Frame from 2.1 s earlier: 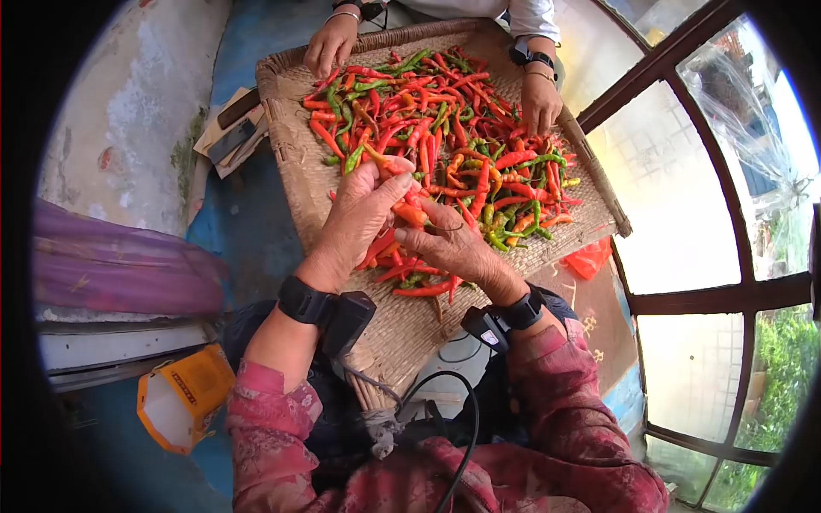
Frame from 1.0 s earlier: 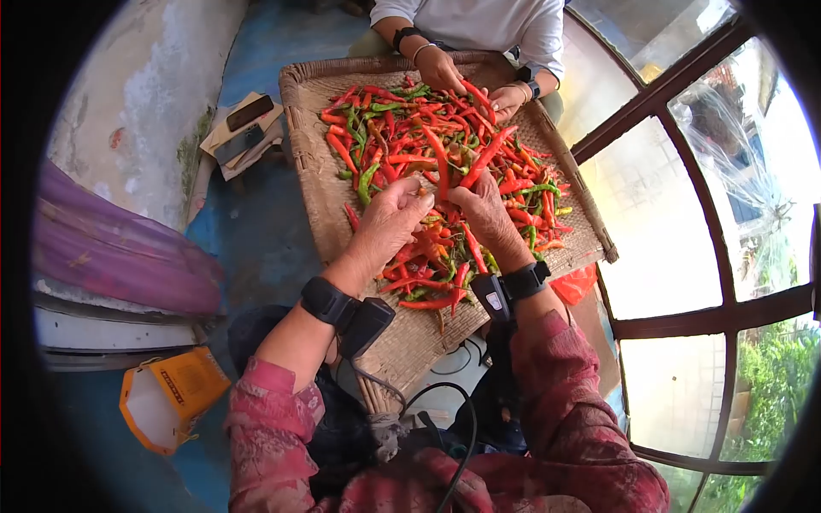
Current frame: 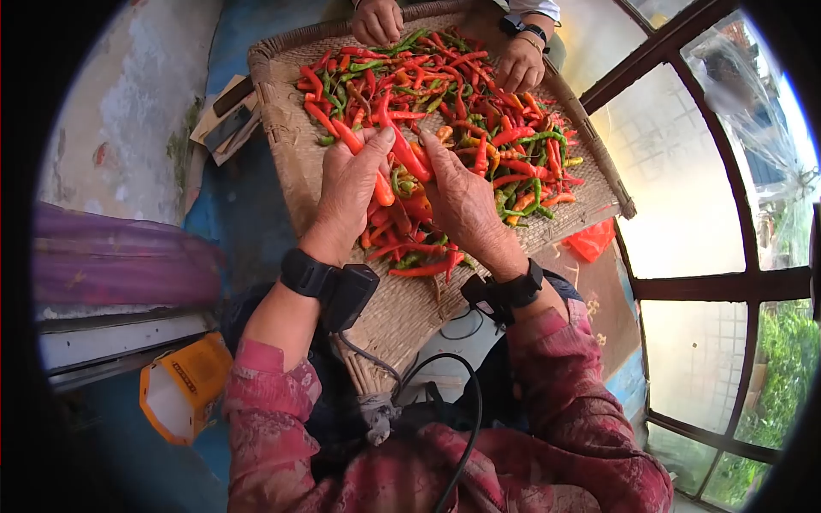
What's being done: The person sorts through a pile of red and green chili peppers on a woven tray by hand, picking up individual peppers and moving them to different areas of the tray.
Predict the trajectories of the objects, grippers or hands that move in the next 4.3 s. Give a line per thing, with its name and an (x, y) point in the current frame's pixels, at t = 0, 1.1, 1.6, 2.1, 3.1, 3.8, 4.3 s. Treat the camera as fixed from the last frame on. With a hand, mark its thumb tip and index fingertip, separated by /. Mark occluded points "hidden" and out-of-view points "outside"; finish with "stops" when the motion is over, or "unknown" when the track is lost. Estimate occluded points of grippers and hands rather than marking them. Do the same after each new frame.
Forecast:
orange chili pepper: hidden (446, 154) (466, 144) (338, 135) (421, 198) hidden hidden
thick red chili pepper: hidden hidden hidden hidden (373, 129) (445, 151) (432, 153)
left hand: (389, 131)/(392, 143) (413, 134)/(412, 138) (376, 119)/(347, 104) (314, 100)/(329, 100) (366, 113)/(377, 114) (445, 158)/(438, 145) (421, 129)/(420, 144)
right hand: (432, 180)/(431, 134) (436, 161)/(428, 161) (459, 145)/(450, 143) (404, 150)/(412, 149) (478, 180)/(489, 186) (459, 180)/(464, 164) (515, 154)/(530, 126)

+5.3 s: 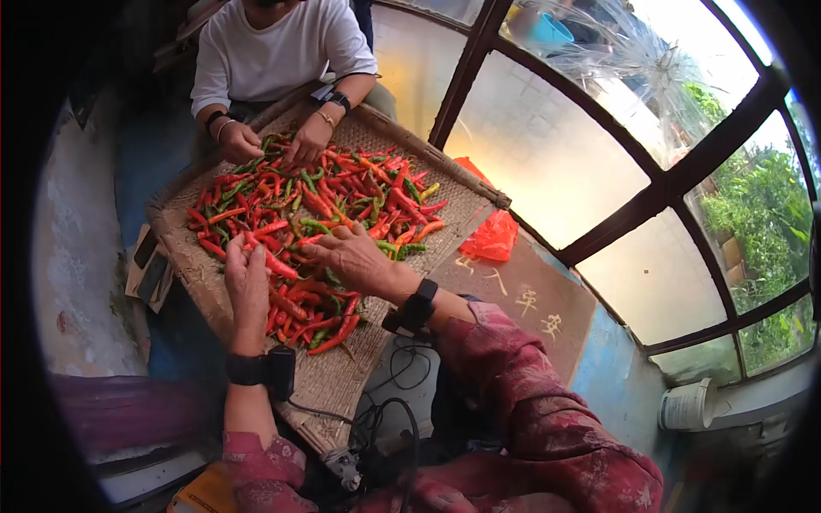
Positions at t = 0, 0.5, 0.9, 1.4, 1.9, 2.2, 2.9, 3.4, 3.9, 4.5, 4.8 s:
thick red chili pepper: (272, 262) (300, 279) hidden hidden hidden hidden hidden hidden hidden hidden hidden
left hand: (257, 245)/(251, 234) (279, 258)/(283, 250) (286, 272)/(278, 268) (298, 278)/(297, 269) (320, 269)/(324, 264) (308, 249)/(309, 245) (301, 239)/(303, 235) (289, 240)/(287, 234) (289, 275)/(267, 239) (286, 244)/(287, 235) (267, 240)/(280, 238)
right hand: (317, 281)/(306, 248) (333, 191)/(319, 160) (382, 269)/(374, 241) (407, 293)/(401, 280) (395, 298)/(389, 287) (389, 305)/(385, 294) (314, 261)/(325, 210) (289, 236)/(302, 222) (267, 279)/(265, 248) (275, 224)/(285, 240) (266, 234)/(276, 239)

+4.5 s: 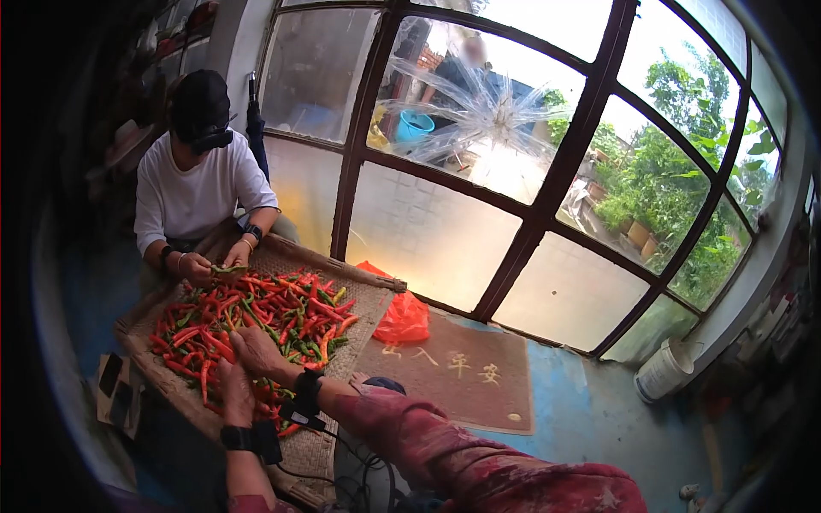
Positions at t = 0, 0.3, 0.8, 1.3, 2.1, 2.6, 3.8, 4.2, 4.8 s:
orange-red chili pepper: hidden hidden hidden (232, 342) (243, 344) (247, 364) (247, 361) (254, 363) (250, 344)
left hand: (242, 347)/(241, 342) (227, 345)/(236, 344) (225, 339)/(234, 347) (252, 343)/(254, 335) (266, 352)/(266, 352) (234, 337)/(246, 338) (224, 340)/(238, 340) (219, 346)/(216, 341) (227, 350)/(229, 346)
right hand: (232, 331)/(240, 345) (228, 336)/(235, 341) (256, 345)/(259, 343) (259, 332)/(255, 329) (254, 349)/(259, 346) (255, 325)/(261, 322) (249, 382)/(255, 382) (271, 375)/(276, 378) (307, 316)/(315, 284)

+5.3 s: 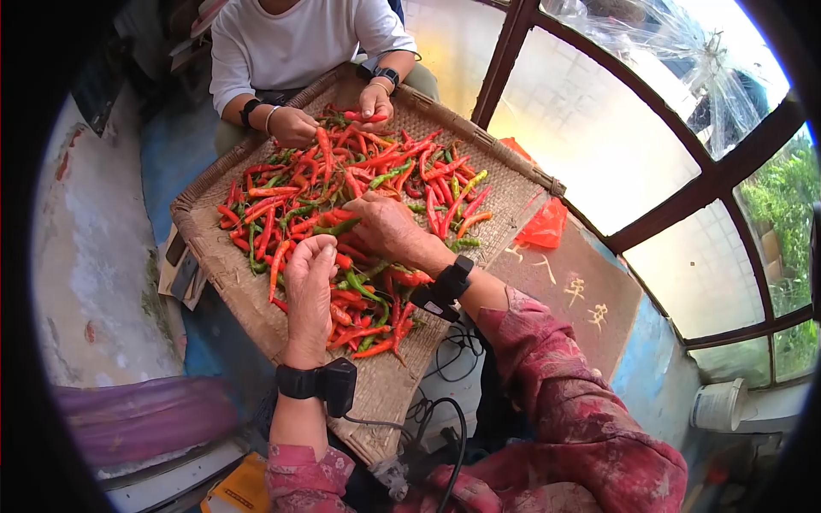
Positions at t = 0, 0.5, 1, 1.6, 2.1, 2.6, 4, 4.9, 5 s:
dark green chili pepper: (339, 227) (329, 216) (328, 216) (327, 214) (336, 272) (283, 280) hidden hidden hidden
thick red chili pepper: hidden hidden hidden hidden hidden hidden (329, 268) (294, 298) (299, 299)
light green chili pepper: hidden hidden hidden hidden hidden hidden (355, 190) (299, 259) (306, 260)
left hand: (328, 244)/(333, 239) (367, 258)/(374, 250) (335, 238)/(332, 244) (318, 235)/(337, 227) (307, 223)/(322, 221) (231, 230)/(249, 224) (296, 234)/(311, 238) (271, 243)/(279, 249) (281, 248)/(285, 249)
right hand: (361, 228)/(348, 207) (365, 201)/(354, 197) (354, 241)/(348, 240) (361, 240)/(364, 243) (332, 284)/(324, 254) (347, 269)/(353, 265) (372, 214)/(380, 210) (346, 246)/(338, 228) (349, 241)/(341, 224)

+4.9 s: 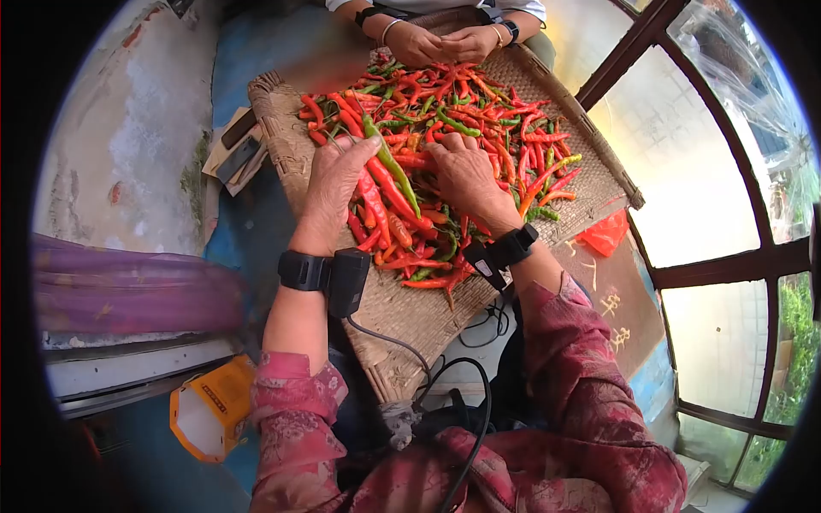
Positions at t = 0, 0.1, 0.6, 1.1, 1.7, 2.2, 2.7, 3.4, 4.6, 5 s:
red chili pepper: hidden hidden (438, 155) (420, 147) (341, 130) hidden hidden hidden hidden hidden
orange-red chili pepper: hidden hidden hidden hidden (492, 199) (443, 117) (421, 140) hidden hidden hidden
left hand: (369, 136)/(373, 146) (375, 146)/(376, 150) (428, 148)/(436, 154) (433, 140)/(439, 133) (358, 128)/(356, 112) (362, 128)/(337, 103) (420, 145)/(408, 142) (359, 114)/(346, 110) (423, 143)/(431, 149) (373, 129)/(381, 121)
right hand: (436, 171)/(433, 151) (439, 168)/(437, 149) (410, 180)/(409, 197) (414, 195)/(418, 186) (503, 215)/(502, 209) (446, 154)/(449, 144) (422, 176)/(427, 161) (476, 155)/(486, 128) (450, 164)/(444, 165) (459, 160)/(469, 154)

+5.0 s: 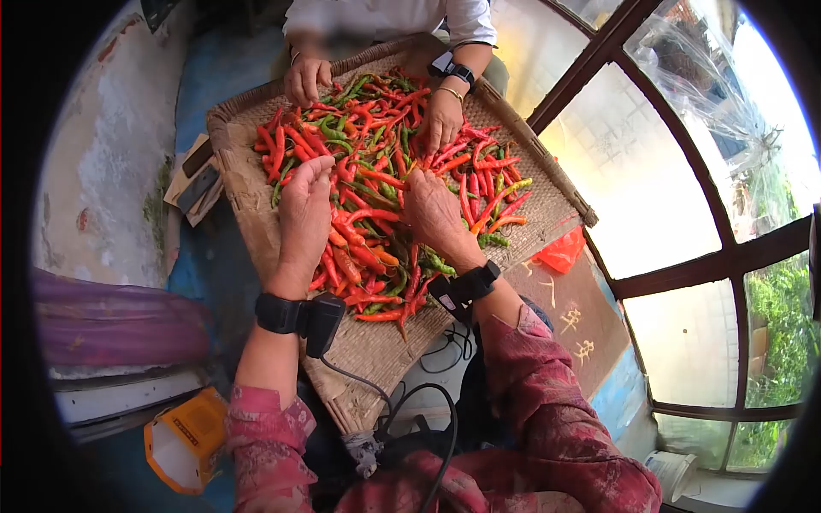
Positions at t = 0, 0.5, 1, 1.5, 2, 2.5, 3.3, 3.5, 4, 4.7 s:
plump red chili pepper: hidden hidden hidden hidden (370, 187) (352, 181) hidden hidden hidden hidden
slender red chili pepper: hidden hidden hidden hidden hidden hidden (459, 162) (466, 172) (484, 146) (504, 187)
left hand: (320, 168)/(328, 158) (370, 176)/(384, 181) (349, 177)/(343, 157) (378, 190)/(374, 175) (395, 193)/(384, 179) (343, 153)/(363, 155) (351, 173)/(358, 173) (402, 220)/(399, 207) (355, 172)/(357, 173) (403, 194)/(401, 193)
right hand: (407, 193)/(417, 186) (377, 224)/(379, 201) (491, 171)/(510, 149) (450, 188)/(457, 164) (391, 246)/(407, 175) (415, 203)/(419, 169) (460, 183)/(470, 165) (442, 209)/(445, 198) (493, 164)/(488, 167) (476, 227)/(482, 225)

